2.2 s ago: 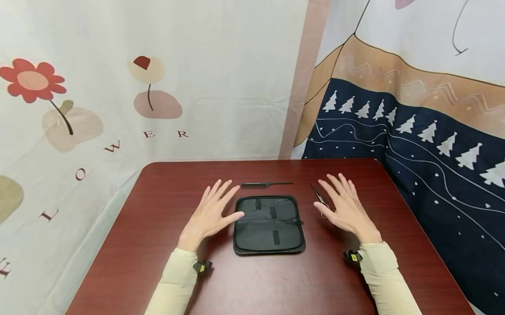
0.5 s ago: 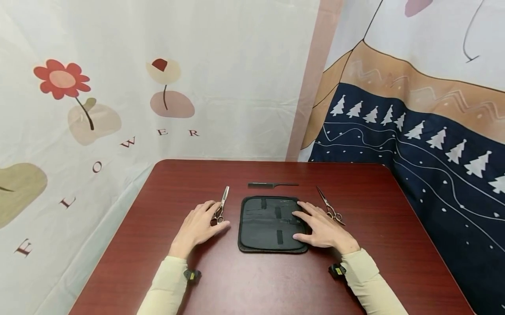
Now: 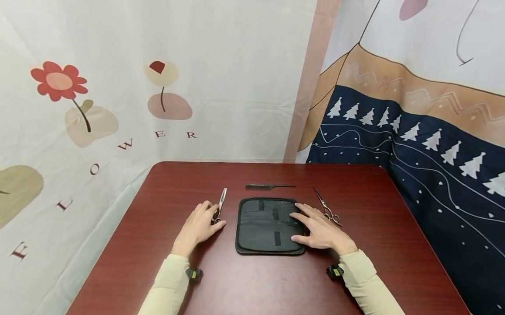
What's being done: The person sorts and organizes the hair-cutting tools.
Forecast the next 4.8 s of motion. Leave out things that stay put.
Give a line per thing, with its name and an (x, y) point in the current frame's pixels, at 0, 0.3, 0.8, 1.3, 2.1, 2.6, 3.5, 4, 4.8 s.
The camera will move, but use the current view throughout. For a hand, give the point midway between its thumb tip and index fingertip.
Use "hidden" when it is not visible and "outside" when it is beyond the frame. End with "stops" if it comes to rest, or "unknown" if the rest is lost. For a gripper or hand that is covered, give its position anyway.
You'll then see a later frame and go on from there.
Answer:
silver thinning shears with toothed blade: (219, 207) (219, 207) (220, 207) (219, 207) (219, 209) (219, 210) (221, 199) (228, 194) (253, 200)
left hand: (214, 217) (213, 218) (212, 220) (208, 223) (205, 222) (204, 222) (208, 210) (217, 204) (238, 210)

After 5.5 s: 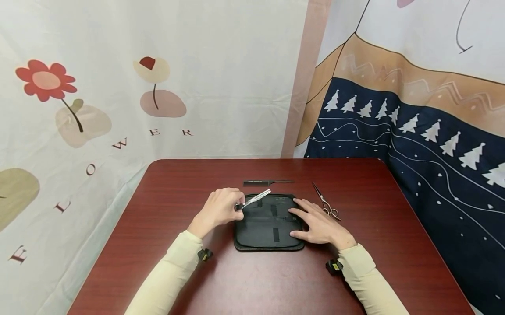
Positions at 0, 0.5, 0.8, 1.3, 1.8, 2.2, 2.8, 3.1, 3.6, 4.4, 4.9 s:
silver thinning shears with toothed blade: (247, 203) (240, 200) (237, 201) (233, 204) (233, 203) (235, 203) (241, 203) (245, 202) (249, 201) (256, 200) (263, 201)
left hand: (231, 210) (225, 206) (221, 207) (216, 208) (218, 206) (221, 205) (226, 205) (231, 204) (237, 203) (244, 202) (248, 203)

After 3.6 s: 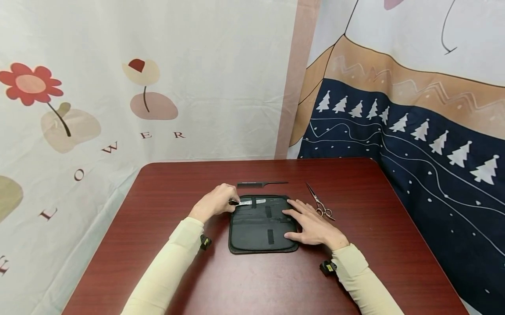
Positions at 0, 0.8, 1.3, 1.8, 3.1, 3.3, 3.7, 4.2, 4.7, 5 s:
silver thinning shears with toothed blade: (243, 203) (250, 202) (258, 203) stops
left hand: (231, 205) (238, 204) (242, 205) (244, 204) (246, 204) (246, 204) (247, 204) (248, 206) (248, 203) (245, 202)

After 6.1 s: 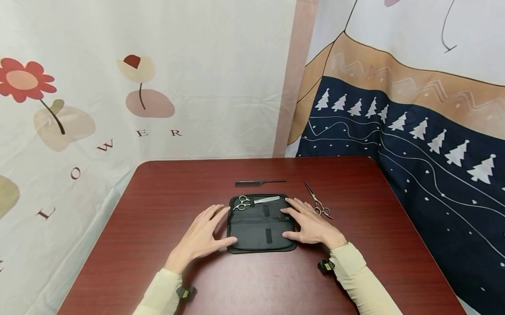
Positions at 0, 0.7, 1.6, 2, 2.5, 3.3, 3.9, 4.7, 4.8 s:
left hand: (225, 224) (227, 233) stops
right hand: (276, 223) (276, 223) (276, 222) (276, 220) (273, 216) (297, 201) (312, 201) (308, 209) (308, 209)

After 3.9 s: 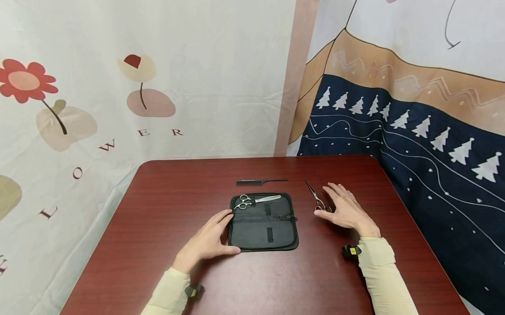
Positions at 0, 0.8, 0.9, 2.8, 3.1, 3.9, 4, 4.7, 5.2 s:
silver pointed hair-cutting scissors: (318, 199) (318, 199) (318, 199) (318, 199) (318, 196) (318, 189) (318, 186) (310, 176) (300, 179)
right hand: (314, 200) (310, 208) (309, 208) (315, 209) (318, 208) (319, 198) (319, 195) (314, 188) (306, 191)

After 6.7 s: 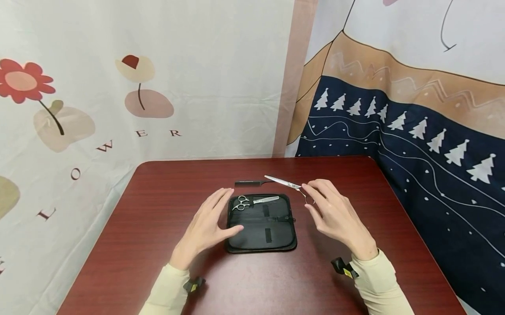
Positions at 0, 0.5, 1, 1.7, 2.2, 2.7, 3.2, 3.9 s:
silver pointed hair-cutting scissors: (292, 186) (289, 189) (285, 194) stops
left hand: (230, 210) (241, 191) (261, 190) (266, 197) stops
right hand: (299, 196) (296, 199) (292, 203) (288, 207) stops

